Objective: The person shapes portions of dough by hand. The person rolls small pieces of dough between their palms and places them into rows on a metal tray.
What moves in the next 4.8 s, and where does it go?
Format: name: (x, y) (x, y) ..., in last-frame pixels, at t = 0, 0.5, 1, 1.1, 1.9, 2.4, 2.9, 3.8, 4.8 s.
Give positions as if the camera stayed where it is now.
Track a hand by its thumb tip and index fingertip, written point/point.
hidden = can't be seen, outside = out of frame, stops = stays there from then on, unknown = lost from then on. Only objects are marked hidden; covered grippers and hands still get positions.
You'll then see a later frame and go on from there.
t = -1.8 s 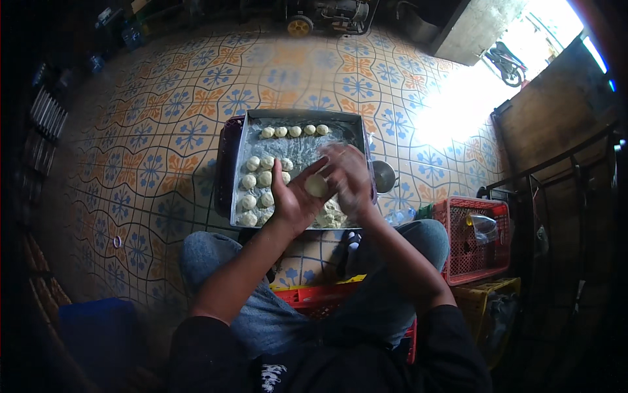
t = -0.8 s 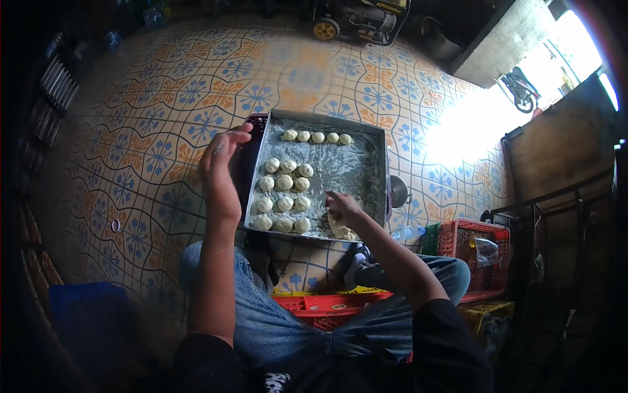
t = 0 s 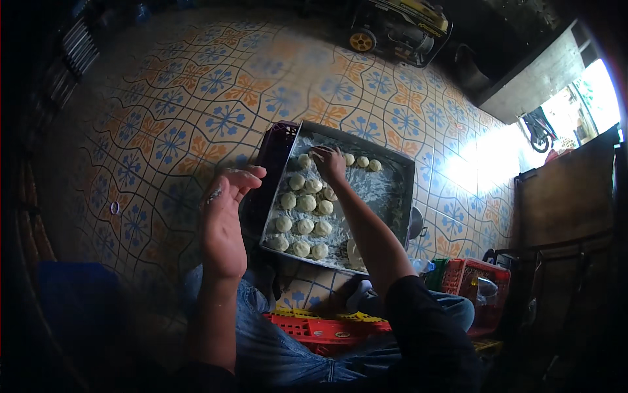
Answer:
pale dough ball: (323, 151) (323, 151) (323, 151) (323, 151) (323, 153) (320, 155) (311, 156) (316, 161) (347, 151)
left hand: (217, 182)/(254, 183) (240, 184)/(274, 185) (249, 185)/(279, 187) (252, 183)/(282, 186) (270, 180)/(300, 187) (272, 178)/(300, 188) (271, 186)/(298, 189) (274, 182)/(302, 189) (311, 165)/(331, 167)
right hand: (313, 158)/(313, 147) (310, 170)/(310, 159) (320, 160)/(316, 144) (323, 158)/(319, 146) (332, 154)/(329, 148) (326, 163)/(324, 146) (317, 164)/(317, 145) (319, 166)/(318, 157) (368, 140)/(350, 137)

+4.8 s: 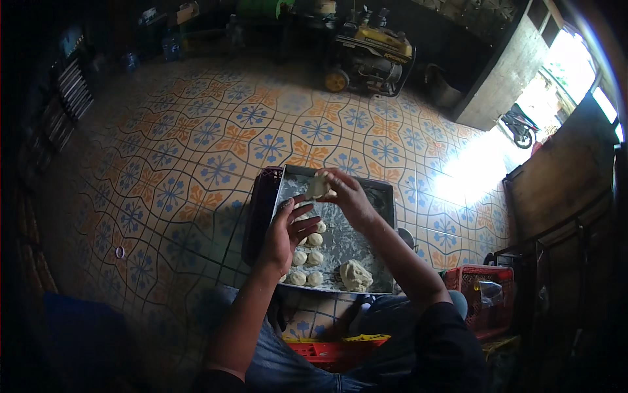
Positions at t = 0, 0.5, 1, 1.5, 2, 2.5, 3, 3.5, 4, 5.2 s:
pale dough ball: (318, 186) (347, 222) (356, 236) (350, 240) (343, 244) (337, 248) (336, 239) (339, 238) (354, 254) hidden
left hand: (289, 200)/(306, 200) (338, 219)/(348, 220) (356, 228)/(350, 208) (326, 225)/(343, 219) (338, 230)/(368, 234) (332, 228)/(341, 230) (338, 228)/(338, 223) (343, 224)/(346, 223) (353, 240)/(364, 241) (331, 231)/(370, 237)
right hand: (333, 174)/(320, 174) (353, 231)/(358, 211) (360, 219)/(347, 220) (326, 225)/(326, 207) (329, 261)/(323, 240) (365, 234)/(365, 219) (345, 263)/(344, 260) (376, 246)/(375, 245) (360, 262)/(367, 223) (342, 250)/(334, 233)

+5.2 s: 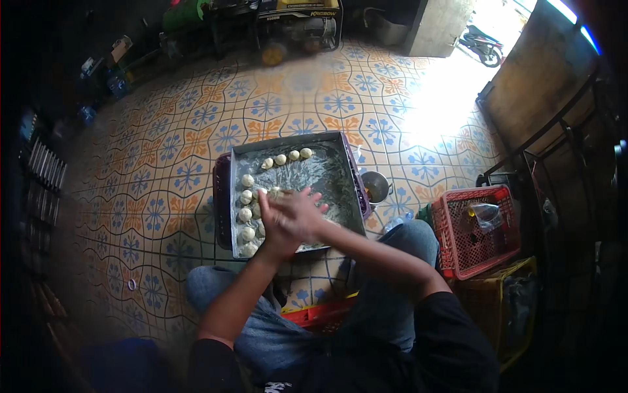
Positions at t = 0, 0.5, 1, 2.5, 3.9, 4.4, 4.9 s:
left hand: (264, 189)/(311, 185) (259, 189)/(307, 183) (258, 183)/(301, 176) (250, 181)/(293, 172) (274, 187)/(303, 180) (267, 179)/(305, 173) (254, 179)/(294, 166)
right hand: (282, 204)/(277, 191) (287, 211)/(277, 194) (277, 203)/(276, 187) (281, 208)/(274, 190) (278, 219)/(268, 204) (262, 203)/(267, 180) (272, 217)/(265, 191)

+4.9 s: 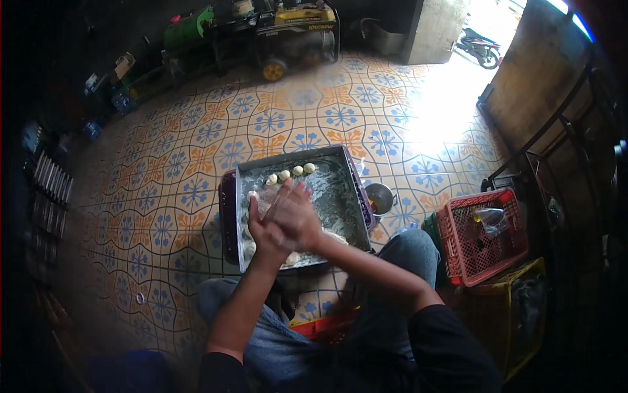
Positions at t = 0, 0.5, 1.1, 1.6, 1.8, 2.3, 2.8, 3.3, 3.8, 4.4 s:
pale dough ball: hidden hidden hidden hidden hidden (288, 221) (289, 217) (291, 213) (292, 210) (309, 231)
left hand: (245, 203)/(282, 188) (237, 212)/(291, 189) (242, 217)/(292, 199) (244, 214)/(298, 202) (242, 216)/(293, 199) (272, 205)/(290, 206) (321, 231)/(324, 212) (257, 205)/(281, 192) (261, 201)/(295, 198) (233, 181)/(243, 173)
right hand: (264, 239)/(256, 214) (277, 234)/(271, 216) (270, 241)/(269, 228) (273, 229)/(272, 214) (275, 212)/(274, 209) (299, 192)/(275, 196) (296, 216)/(273, 214) (271, 219)/(263, 210) (291, 199)/(284, 194) (294, 211)/(293, 217)

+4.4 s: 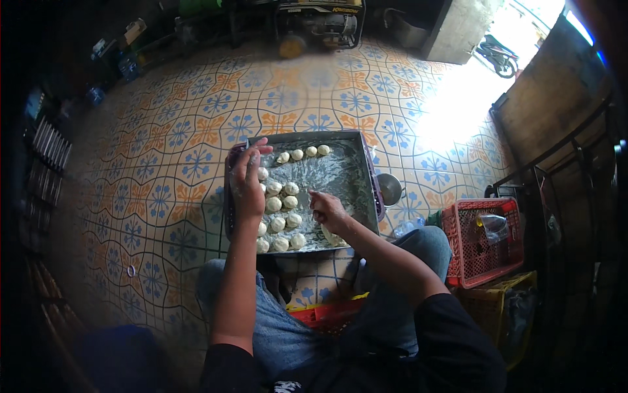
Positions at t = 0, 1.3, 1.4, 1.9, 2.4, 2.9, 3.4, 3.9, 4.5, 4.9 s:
pale dough ball: (319, 213) (312, 173) hidden hidden hidden (271, 174) stops
pale dough ball: (284, 157) (284, 157) (284, 157) (284, 157) (284, 157) (284, 157) (279, 163) (288, 158) (309, 189) hidden
left hand: (256, 153)/(267, 145) (294, 176)/(310, 168) (290, 176)/(310, 162) (279, 166)/(309, 158) (338, 211)/(344, 200) (323, 206)/(326, 192) (327, 213)/(333, 205) (315, 197)/(318, 191) (301, 172)/(316, 166) (335, 203)/(330, 164)
right hand: (311, 192)/(308, 198) (296, 176)/(291, 168) (285, 194)/(280, 181) (294, 184)/(287, 169) (319, 182)/(314, 190) (285, 158)/(282, 146) (283, 167)/(277, 157) (292, 153)/(291, 146) (334, 154)/(325, 141) (331, 157)/(302, 149)

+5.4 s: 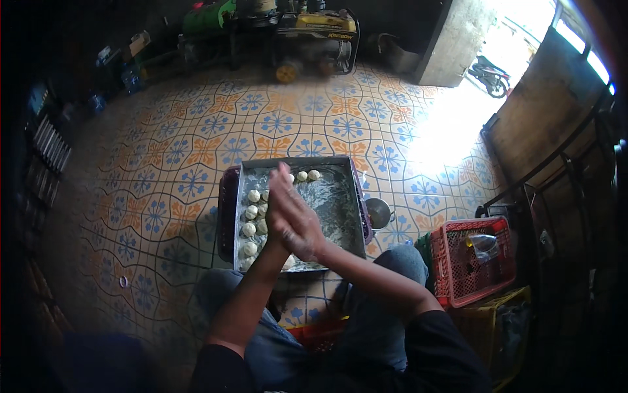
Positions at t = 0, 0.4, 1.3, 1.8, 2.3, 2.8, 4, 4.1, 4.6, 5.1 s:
pale dough ball: hidden hidden (272, 203) (279, 212) (283, 213) (309, 228) hidden hidden hidden (322, 182)
left hand: (287, 197)/(290, 170) (282, 195)/(305, 188) (279, 191)/(276, 184) (277, 193)/(281, 193) (282, 193)/(290, 195) (296, 202)/(309, 208) (321, 227)/(324, 200) (331, 238)/(335, 208) (330, 204)/(317, 171) (291, 169)/(337, 174)
right hand: (283, 215)/(275, 182) (284, 210)/(278, 200) (330, 263)/(323, 257) (334, 244)/(331, 239) (330, 219)/(328, 214) (313, 229)/(307, 214) (310, 201)/(279, 203) (322, 193)/(285, 195) (324, 171)/(306, 164) (312, 161)/(299, 168)

